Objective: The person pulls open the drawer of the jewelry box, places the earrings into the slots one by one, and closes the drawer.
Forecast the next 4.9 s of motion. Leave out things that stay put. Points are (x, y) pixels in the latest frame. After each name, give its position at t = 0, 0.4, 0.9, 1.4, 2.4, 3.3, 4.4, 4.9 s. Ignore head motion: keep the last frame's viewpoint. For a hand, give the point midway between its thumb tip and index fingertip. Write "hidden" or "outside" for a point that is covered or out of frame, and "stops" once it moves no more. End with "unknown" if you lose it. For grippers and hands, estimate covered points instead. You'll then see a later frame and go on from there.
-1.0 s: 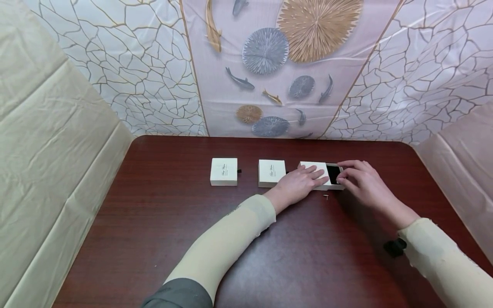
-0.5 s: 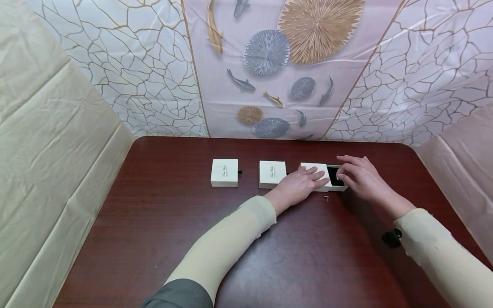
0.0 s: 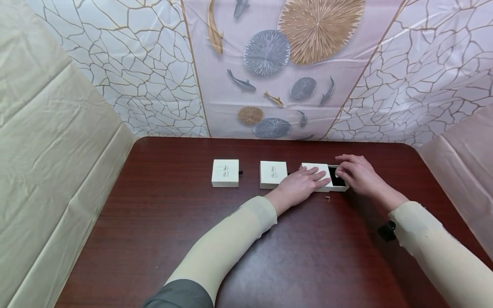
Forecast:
right hand: (341, 174) (340, 173) (339, 173) (340, 171) (342, 170) (345, 185) (337, 198) (334, 199)

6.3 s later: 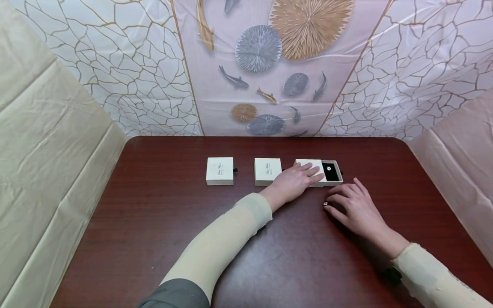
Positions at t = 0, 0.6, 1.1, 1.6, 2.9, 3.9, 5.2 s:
small stud earring: (325, 204) (324, 208) hidden hidden (331, 196) (335, 174) (332, 175)
right hand: (330, 203) (327, 207) (328, 207) (328, 207) (334, 196) (339, 173) (335, 174)

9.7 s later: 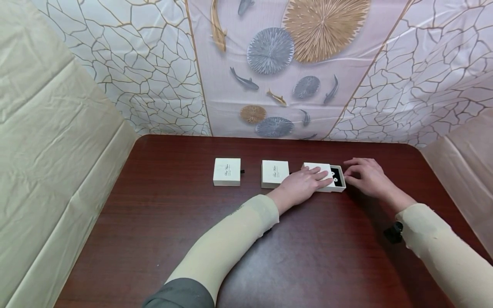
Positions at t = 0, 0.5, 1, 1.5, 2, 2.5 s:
right hand: (348, 178) (346, 178) (342, 178) stops

